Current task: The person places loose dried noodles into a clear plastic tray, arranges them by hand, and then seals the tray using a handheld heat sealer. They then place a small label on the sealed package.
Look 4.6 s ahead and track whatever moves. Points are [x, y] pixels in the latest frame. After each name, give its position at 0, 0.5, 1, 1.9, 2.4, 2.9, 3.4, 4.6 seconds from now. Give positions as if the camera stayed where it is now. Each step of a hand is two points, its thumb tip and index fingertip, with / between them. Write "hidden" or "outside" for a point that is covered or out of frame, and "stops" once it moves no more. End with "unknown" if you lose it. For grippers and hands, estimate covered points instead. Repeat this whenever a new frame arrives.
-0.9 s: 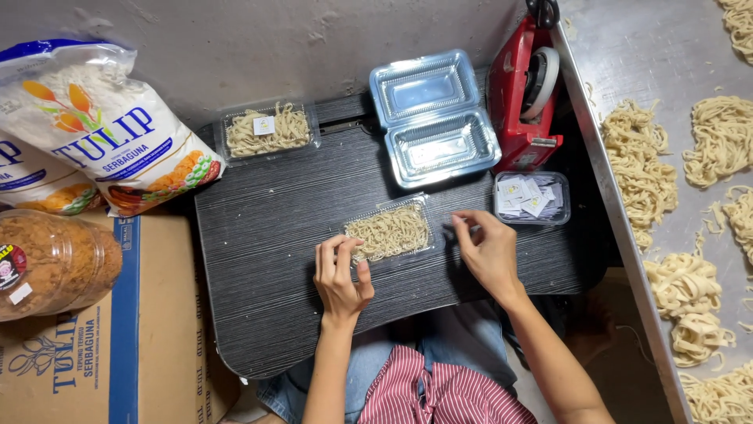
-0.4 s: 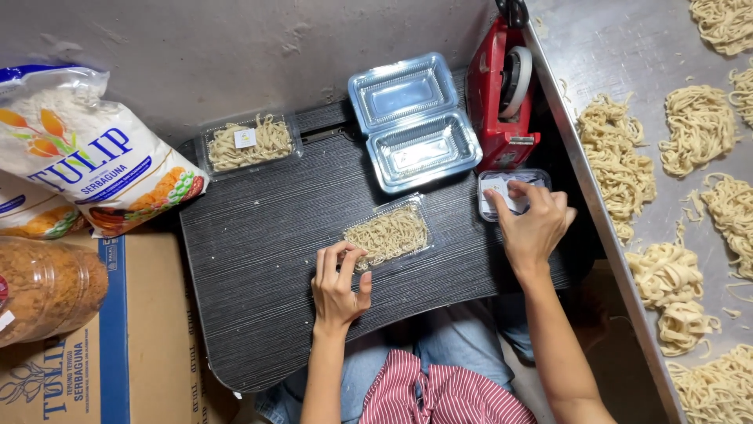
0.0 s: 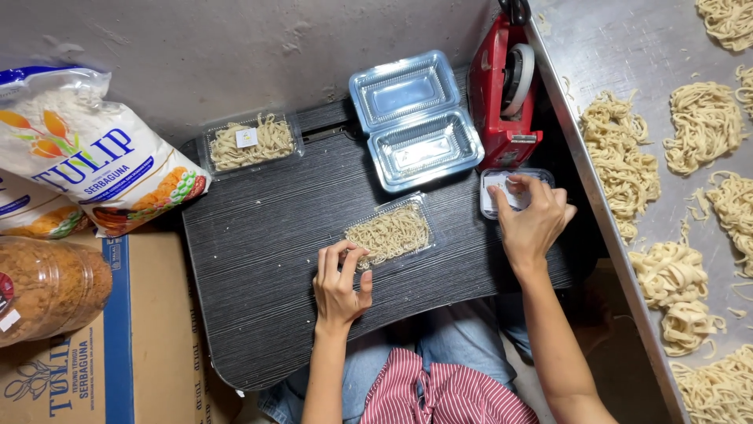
small white paper label: hidden hidden [504, 188] [416, 226] [318, 186] stops
strip of clear adhesive tape: hidden hidden hidden hidden hidden [516, 109] [521, 124] [520, 144]
left hand: [367, 271]/[366, 256] [367, 269]/[366, 256] [367, 268]/[365, 255] [423, 227]/[425, 215] [323, 182]/[325, 178] stops
right hand: [494, 191]/[512, 182] [488, 192]/[510, 173] [490, 190]/[503, 183] [443, 212]/[438, 203] [511, 126]/[525, 134] [519, 116]/[528, 122] [526, 128]/[551, 108] [522, 143]/[523, 154]

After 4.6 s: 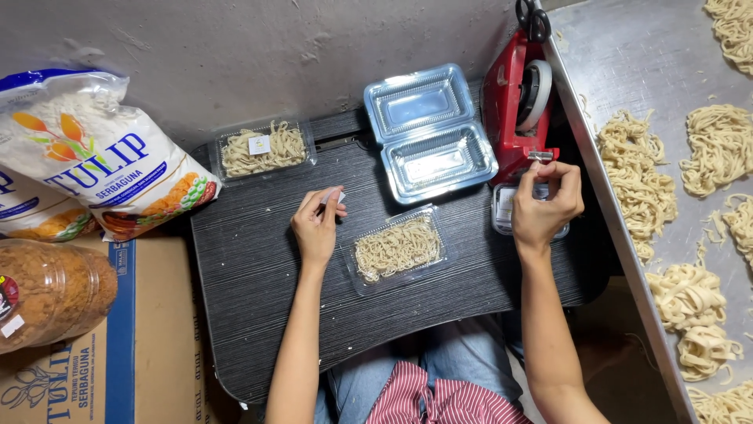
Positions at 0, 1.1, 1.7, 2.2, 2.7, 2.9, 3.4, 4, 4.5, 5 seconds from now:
small white paper label: [338, 197] [337, 197] [336, 196] [336, 198] [340, 196] [357, 211] [363, 222] [359, 222] [359, 224] [351, 225]
strip of clear adhesive tape: [539, 164] [546, 154] [538, 166] [538, 172] [421, 219] [376, 225] [370, 225] [367, 226] [365, 223] [354, 227]
left hand: [335, 192]/[339, 188] [336, 192]/[340, 188] [337, 192]/[341, 189] [336, 193]/[340, 189] [346, 203]/[339, 180] [361, 216]/[357, 194] [362, 221]/[365, 207] [367, 226]/[367, 215] [366, 223]/[367, 216] [362, 224]/[356, 218]
right hand: [540, 162]/[542, 174] [550, 152]/[564, 169] [537, 161]/[539, 179] [543, 167]/[538, 187] [424, 223]/[431, 215] [380, 231]/[385, 218] [381, 226]/[384, 212] [379, 228]/[381, 212] [378, 227]/[374, 200] [354, 236]/[367, 197]

